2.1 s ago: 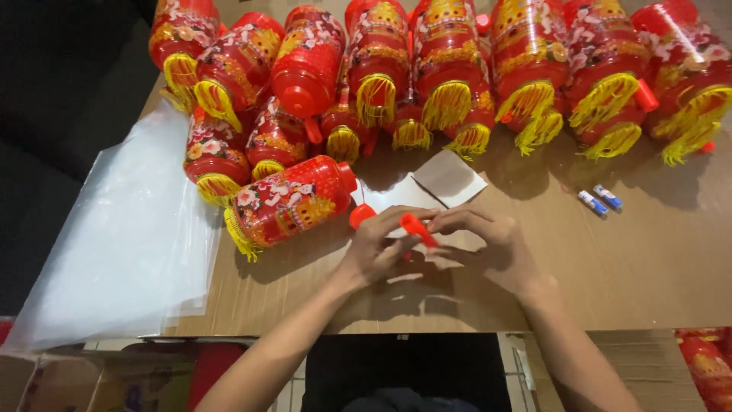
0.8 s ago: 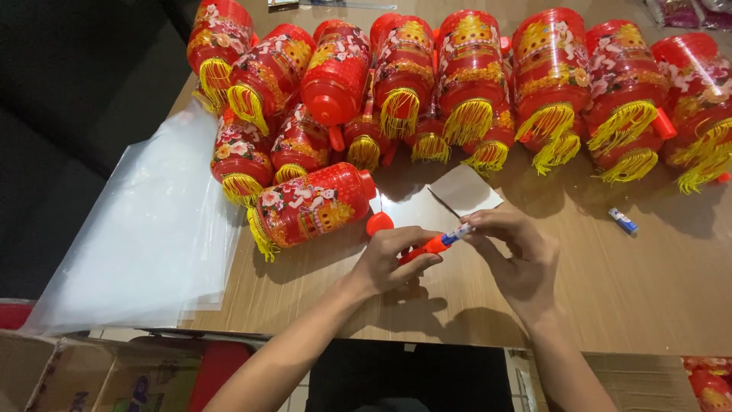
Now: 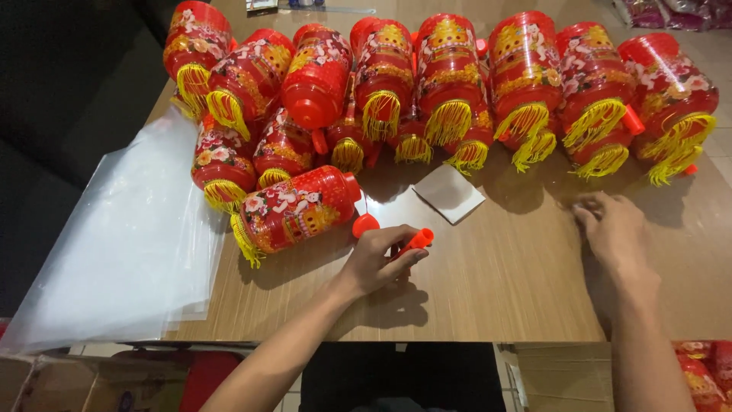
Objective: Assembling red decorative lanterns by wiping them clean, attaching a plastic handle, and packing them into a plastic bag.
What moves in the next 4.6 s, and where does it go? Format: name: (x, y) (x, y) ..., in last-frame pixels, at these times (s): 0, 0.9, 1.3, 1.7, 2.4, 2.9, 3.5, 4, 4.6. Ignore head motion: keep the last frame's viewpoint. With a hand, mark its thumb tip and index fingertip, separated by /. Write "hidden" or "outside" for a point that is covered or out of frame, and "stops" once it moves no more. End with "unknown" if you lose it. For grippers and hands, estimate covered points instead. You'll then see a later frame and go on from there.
red plastic handle tube: (414, 244) (412, 239) (411, 237) (456, 211) (442, 238) (439, 242) (442, 244) (448, 240) (437, 233)
red handle cap on a wire: (406, 265) (406, 265) (406, 265) (404, 260) (406, 234) (411, 239) (410, 239) (412, 235) (407, 231)
blue and white battery: hidden (420, 230) (411, 229) (453, 200) (418, 234) hidden hidden hidden hidden
left hand: (425, 254)/(424, 247) (427, 247)/(429, 233) (419, 246)/(423, 215) (408, 271)/(404, 251) (406, 241)/(413, 222) (413, 247)/(417, 226) (413, 245)/(418, 227) (415, 241)/(418, 223) (412, 235)/(416, 218)
right hand: (576, 209)/(580, 202) (422, 241)/(422, 201) (412, 257)/(431, 205) (452, 229)/(463, 201) (437, 246)/(439, 227) (432, 249)/(432, 235) (432, 252)/(438, 234) (434, 246)/(442, 230) (445, 235)/(442, 231)

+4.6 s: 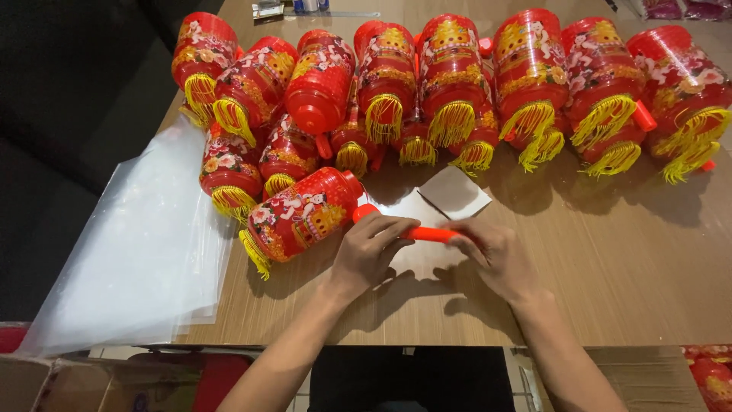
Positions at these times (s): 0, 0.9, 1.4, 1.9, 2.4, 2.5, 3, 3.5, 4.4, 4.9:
red plastic handle tube: (439, 235) (450, 238) (451, 238) (453, 239) (454, 237) (455, 238) (453, 241) (452, 243) (453, 248) (458, 246)
red handle cap on a wire: (408, 232) (411, 233) (411, 234) (417, 236) (423, 235) (423, 236) (422, 239) (420, 238) (425, 246) (422, 240)
left hand: (414, 237)/(418, 220) (416, 242)/(419, 224) (416, 243)/(419, 225) (425, 247)/(426, 225) (429, 240)/(430, 221) (428, 240)/(430, 222) (424, 242)/(419, 230) (429, 246)/(432, 223) (430, 253)/(435, 236) (431, 249)/(426, 214)
right hand: (448, 236)/(445, 232) (445, 243)/(446, 227) (446, 243)/(453, 230) (449, 241)/(451, 244) (455, 236)/(447, 235) (454, 236)/(444, 241) (453, 238)/(446, 245) (445, 248)/(436, 237) (445, 253)/(441, 246) (449, 251)/(441, 247)

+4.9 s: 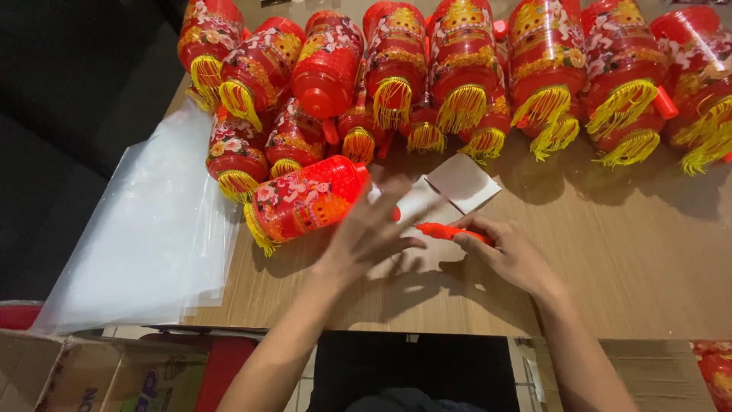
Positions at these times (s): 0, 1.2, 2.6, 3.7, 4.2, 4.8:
red lantern with yellow tassel: (308, 200) (378, 216) (375, 220) (370, 207) (391, 218) (373, 230)
red plastic handle tube: (464, 236) (496, 207) (495, 208) (500, 210) (515, 216) (481, 226)
red handle cap on a wire: (428, 229) (481, 188) (482, 191) (486, 191) (513, 205) (469, 209)
left hand: (437, 238)/(433, 202) (330, 205)/(375, 203) (332, 212)/(367, 209) (400, 238)/(322, 193) (387, 266)/(346, 188) (317, 226)/(394, 208)
right hand: (456, 241)/(447, 236) (503, 208)/(491, 199) (497, 206)/(477, 211) (493, 215)/(485, 214) (518, 227)/(498, 226) (476, 231)/(463, 232)

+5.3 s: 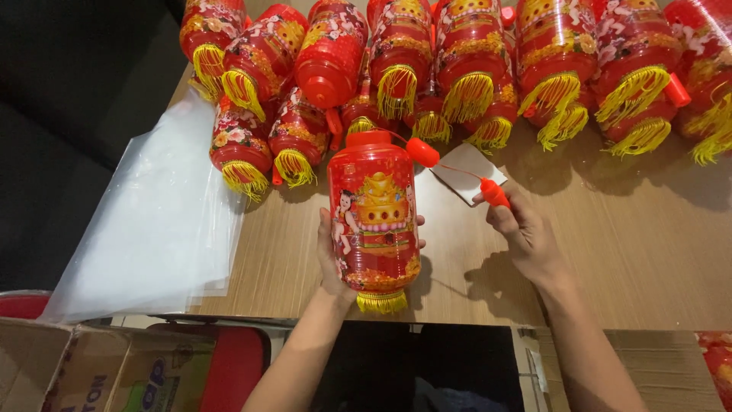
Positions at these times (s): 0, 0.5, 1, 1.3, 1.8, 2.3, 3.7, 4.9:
red lantern with yellow tassel: (374, 215) (374, 196) (348, 193) (335, 183) stops
red plastic handle tube: (501, 205) (505, 203) (485, 210) (481, 219) (467, 227) (466, 227) (459, 221) (459, 222)
red handle cap on a wire: (488, 187) (481, 178) (448, 202) (448, 219) (436, 228) (433, 227) (428, 221) (429, 221)
left hand: (324, 208)/(385, 185) (375, 206)/(339, 149) (369, 247)/(378, 160) (455, 230)/(451, 205) (452, 244)/(426, 226) (449, 243)/(425, 228) (445, 238)/(420, 220) (444, 239)/(422, 222)
right hand: (498, 200)/(483, 208) (486, 204)/(496, 185) (472, 213)/(476, 200) (463, 225)/(464, 210) (459, 232)/(460, 220) (456, 236)/(459, 219) (461, 222)/(455, 210) (456, 227)/(452, 215)

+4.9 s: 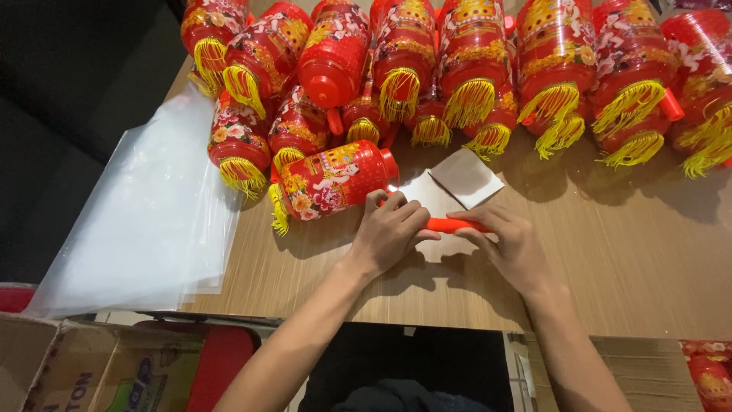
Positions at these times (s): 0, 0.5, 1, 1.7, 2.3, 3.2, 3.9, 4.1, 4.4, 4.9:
red plastic handle tube: (457, 225) (460, 227) (458, 225) (469, 230) (444, 221) (421, 217) stops
red handle cap on a wire: (427, 223) (429, 224) (427, 222) (423, 228) (423, 244) stops
blue and white battery: hidden hidden hidden hidden hidden hidden (481, 220) (486, 223) (492, 220) (474, 242)
blue and white battery: hidden hidden hidden (451, 216) (458, 219) (469, 223) (466, 239) stops
left hand: (442, 242)/(419, 224) (442, 239)/(423, 221) (440, 236)/(422, 218) (441, 235)/(417, 227) (435, 230)/(435, 210) (420, 217)/(408, 204) (423, 213)/(411, 203) (426, 216)/(413, 206) stops
right hand: (454, 230)/(451, 218) (454, 227)/(448, 213) (446, 243)/(451, 210) (451, 233)/(458, 203) (455, 224)/(460, 212) (452, 230)/(447, 220) (470, 218)/(472, 225) (468, 227)/(464, 215) (480, 227)/(473, 215) (477, 248)/(471, 238)

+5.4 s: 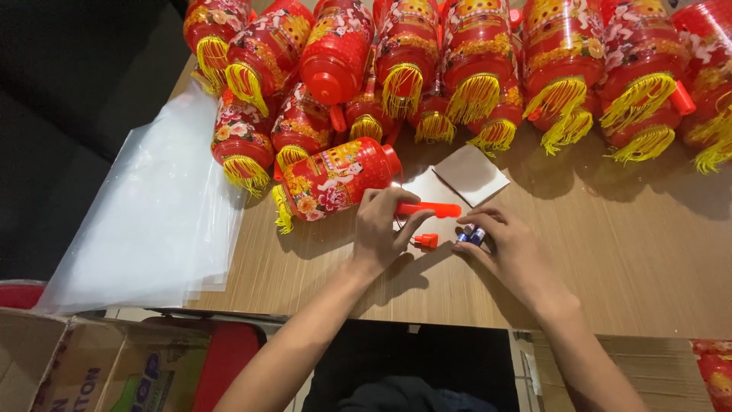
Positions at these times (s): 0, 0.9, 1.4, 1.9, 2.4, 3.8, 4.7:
red plastic handle tube: (429, 209) (502, 190) (475, 214) stops
red handle cap on a wire: (427, 240) (429, 238) (425, 210) stops
left hand: (431, 211)/(416, 201) (435, 249)/(428, 230) (432, 222)/(434, 204) stops
right hand: (456, 248)/(458, 223) (489, 204)/(500, 176) (471, 220)/(476, 204) (468, 224)/(470, 207) (467, 223)/(466, 207) (463, 227)/(468, 208) (463, 229)/(472, 209)

